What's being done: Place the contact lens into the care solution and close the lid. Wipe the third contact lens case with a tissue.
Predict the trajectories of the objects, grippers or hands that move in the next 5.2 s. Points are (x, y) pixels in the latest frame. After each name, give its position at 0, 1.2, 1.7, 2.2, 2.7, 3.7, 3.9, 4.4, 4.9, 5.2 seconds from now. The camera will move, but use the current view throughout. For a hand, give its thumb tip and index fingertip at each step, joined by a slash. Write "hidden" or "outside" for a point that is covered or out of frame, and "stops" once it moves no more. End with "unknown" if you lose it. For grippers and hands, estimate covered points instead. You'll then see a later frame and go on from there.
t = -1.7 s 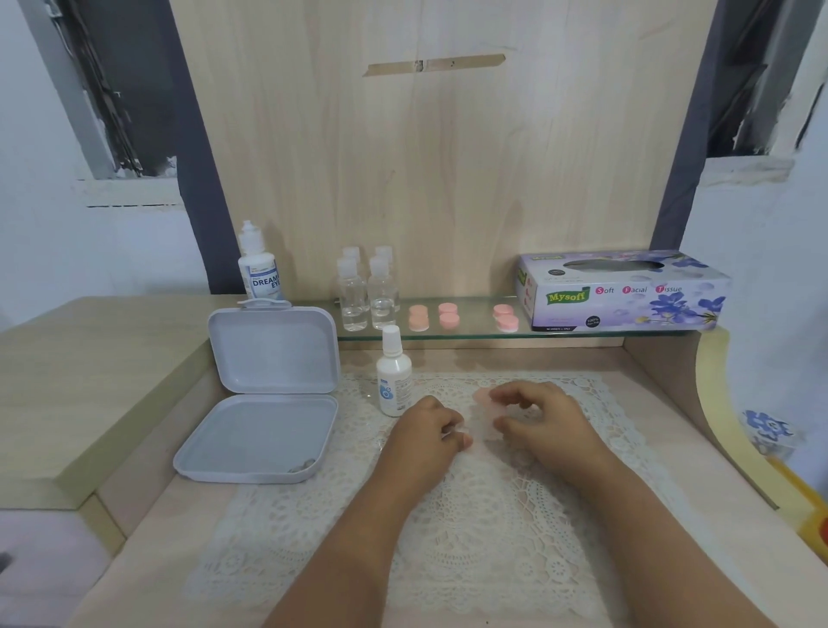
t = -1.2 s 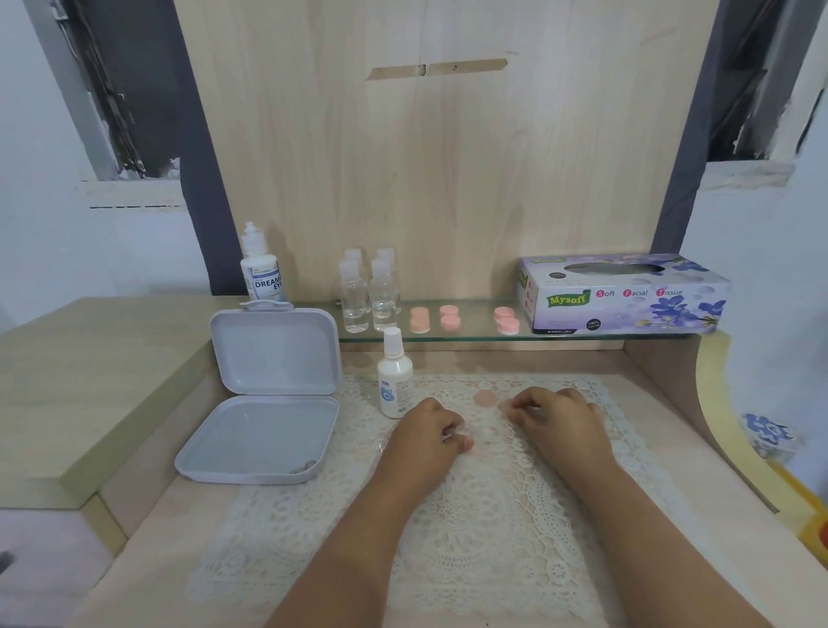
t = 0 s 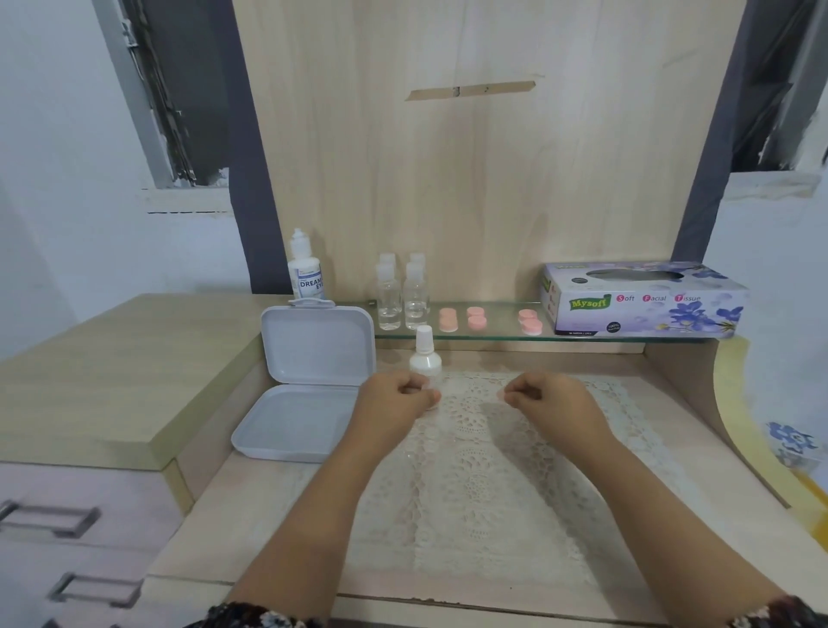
white tissue: hidden hidden hidden hidden hidden hidden hidden hidden (618, 247) (586, 232)
left hand: (435, 392)/(432, 386) (338, 386)/(331, 372) (460, 409)/(451, 397) (487, 419)/(475, 401) (487, 424)/(477, 405) (568, 284)/(571, 293) (591, 266)/(599, 266) (587, 276)/(596, 278) (587, 233)/(589, 236) (544, 243)/(564, 246)
right hand: (509, 393)/(503, 396) (424, 405)/(418, 409) (511, 391)/(506, 395) (523, 410)/(519, 413) (522, 412)/(517, 415) (628, 269)/(614, 269) (652, 268)/(636, 252) (651, 279)/(631, 264) (665, 261)/(648, 259) (671, 250)/(657, 240)

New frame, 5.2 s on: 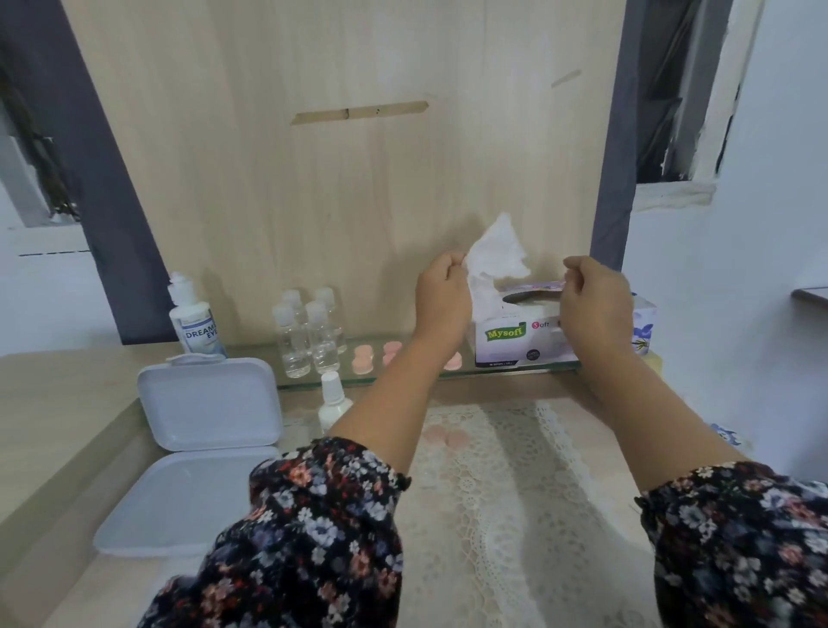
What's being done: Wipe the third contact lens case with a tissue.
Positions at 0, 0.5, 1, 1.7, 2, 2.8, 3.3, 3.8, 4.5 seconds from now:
white tissue: (493, 259) (353, 412) (400, 452) (373, 446) (406, 475) (391, 460) (390, 464) (392, 468) hidden
left hand: (453, 272)/(472, 275) (358, 421)/(362, 401) (398, 489)/(414, 463) (376, 447)/(370, 444) (411, 472)/(407, 465) (379, 470)/(402, 442) (387, 461)/(391, 452) (400, 455)/(400, 458) (405, 494)/(400, 493)
right hand: (581, 271)/(568, 260) (453, 433)/(445, 417) (422, 466)/(417, 454) stops

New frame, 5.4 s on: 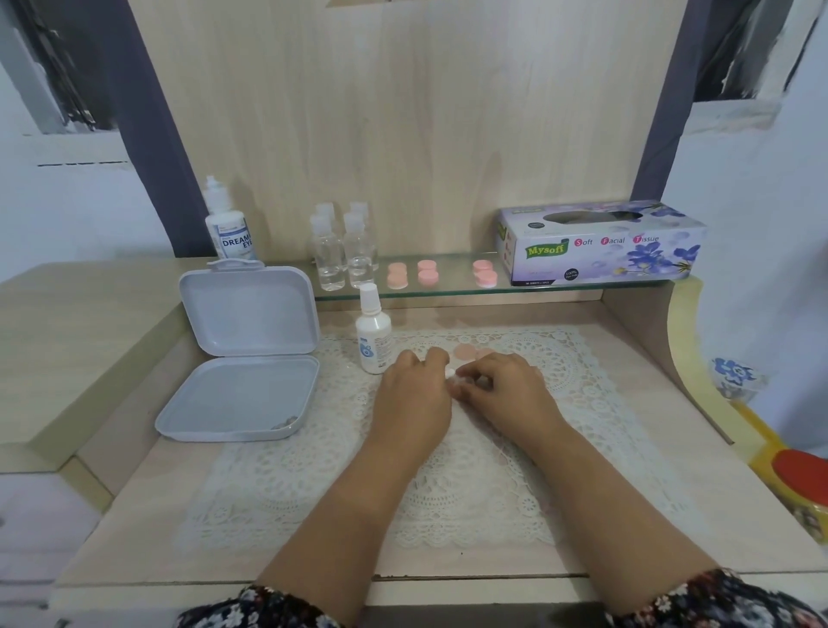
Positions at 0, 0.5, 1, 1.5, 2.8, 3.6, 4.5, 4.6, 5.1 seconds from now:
white tissue: (452, 370) (403, 349) (443, 375) (420, 356) (470, 378) (467, 373) (448, 380) stops
left hand: (444, 368)/(443, 350) (411, 343)/(406, 335) (445, 375)/(444, 361) (430, 355)/(428, 347) (451, 371)/(462, 361) (460, 374)/(466, 369) (434, 365)/(452, 374) (450, 374)/(454, 378) (437, 373)/(447, 377)
right hand: (452, 377)/(455, 367) (452, 379)/(454, 364) (448, 379)/(455, 366) (454, 383)/(458, 348) (461, 381)/(471, 343) (456, 379)/(471, 343) (455, 383)/(452, 369) stops

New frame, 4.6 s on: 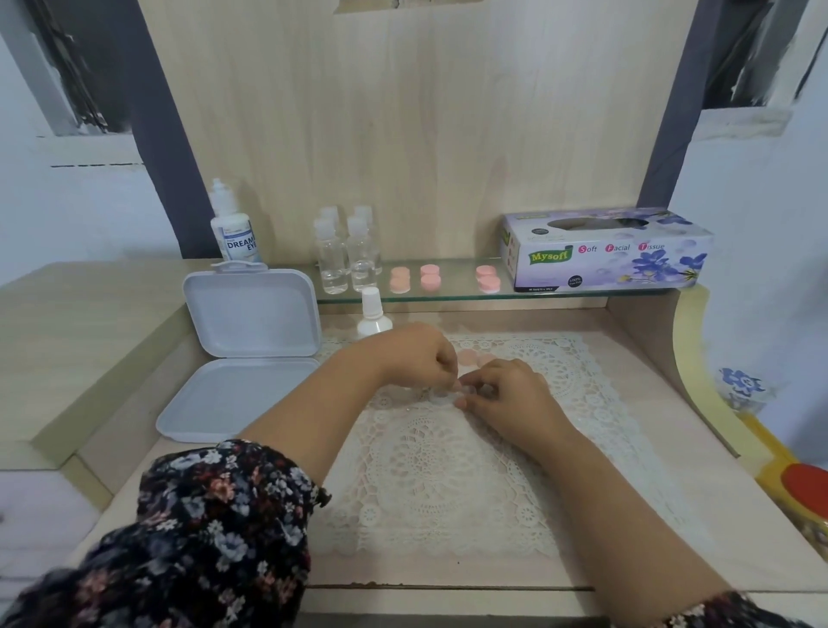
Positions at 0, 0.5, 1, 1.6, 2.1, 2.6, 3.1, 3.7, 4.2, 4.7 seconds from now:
white tissue: (449, 386) (446, 388) (429, 399) (457, 390) (428, 378) (450, 383) (458, 375) (466, 365) (469, 362) (473, 387)
clear contact lens case: (452, 392) (451, 393) (451, 389) (451, 388) (452, 388) (457, 367) (460, 357) (447, 355) (457, 362) (456, 385)
left hand: (451, 380)/(455, 384) (438, 379)/(448, 382) (429, 382)/(424, 384) (445, 384)/(439, 386) (435, 361)/(438, 358) (458, 372)/(455, 353) (455, 361)/(454, 342) (446, 357)/(445, 339) (455, 372)/(451, 351) (459, 391)/(461, 374)
right hand: (456, 390)/(454, 375) (455, 390)/(454, 372) (456, 389)/(457, 372) (456, 390)/(456, 376) (455, 393)/(458, 378) (461, 374)/(458, 356) (471, 373)/(472, 356) (484, 373)/(477, 362) (489, 349)/(475, 342) (474, 388)/(459, 378)

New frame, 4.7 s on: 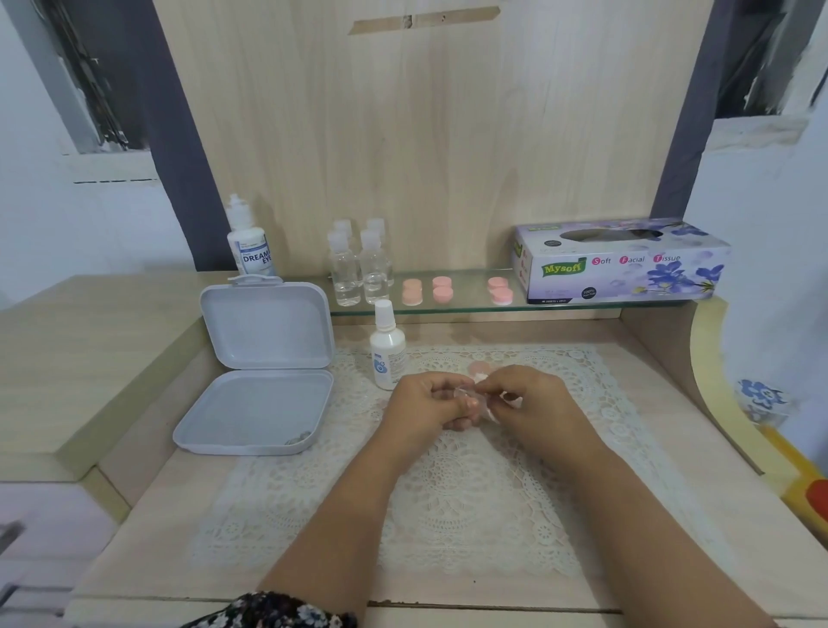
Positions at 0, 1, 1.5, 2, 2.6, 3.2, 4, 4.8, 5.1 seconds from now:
white tissue: (486, 400) (480, 383) (480, 378) (479, 393) (504, 365) (504, 365) (494, 365) (497, 370) (500, 376)
clear contact lens case: (470, 398) (470, 389) (461, 369) (464, 374) (470, 366) stops
left hand: (473, 404)/(474, 386) (481, 402)/(480, 378) (464, 377)/(455, 358) (461, 370)/(462, 359) (470, 371)/(466, 350) (471, 365)/(469, 353) (468, 365)/(469, 346) stops
right hand: (488, 401)/(472, 391) (490, 387)/(483, 377) (488, 375)/(481, 366) (478, 381)/(475, 375) (501, 361)/(483, 361) (506, 360)/(491, 355) (493, 379)/(500, 362) (508, 379)/(491, 370) (494, 376)/(489, 369)

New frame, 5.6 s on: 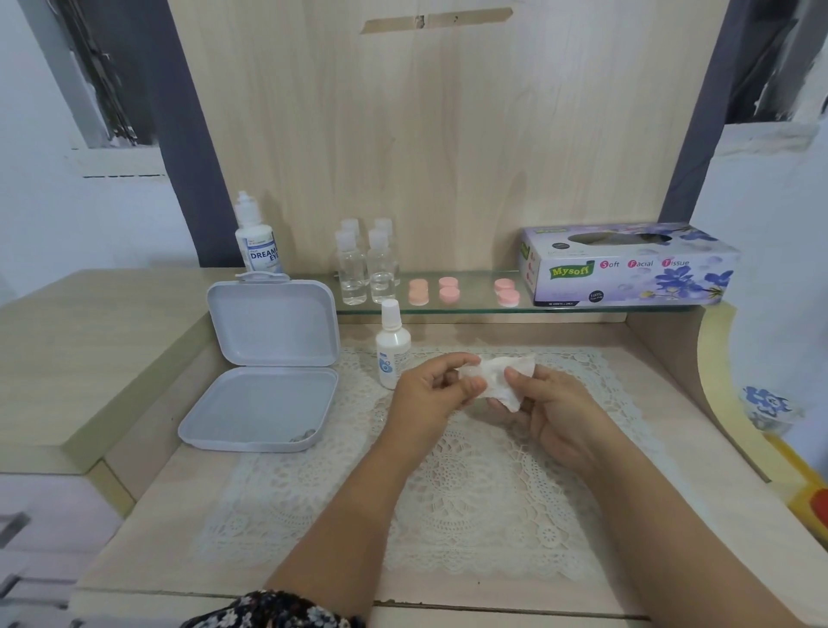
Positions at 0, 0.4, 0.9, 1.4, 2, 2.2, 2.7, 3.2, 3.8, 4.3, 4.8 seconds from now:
white tissue: (502, 378) (510, 381) (505, 376) (510, 372) (492, 382) (496, 389) (493, 387) (493, 397) stops
left hand: (482, 382)/(482, 359) (484, 382)/(481, 357) (487, 384)/(483, 357) (472, 352)/(456, 331) (463, 384)/(453, 341) (472, 374)/(467, 349) (455, 368)/(449, 359) (473, 389)/(465, 372) (483, 391)/(470, 358) (486, 390)/(473, 364) (482, 388)/(474, 369)
right hand: (502, 374)/(488, 371) (504, 372)/(494, 370) (504, 369)/(492, 364) (508, 368)/(502, 361) (511, 388)/(498, 363) (511, 382)/(501, 375) (528, 378)/(513, 367) (510, 382)/(500, 382) (506, 383)/(504, 386) (511, 377)/(509, 380) (511, 376)/(509, 380)

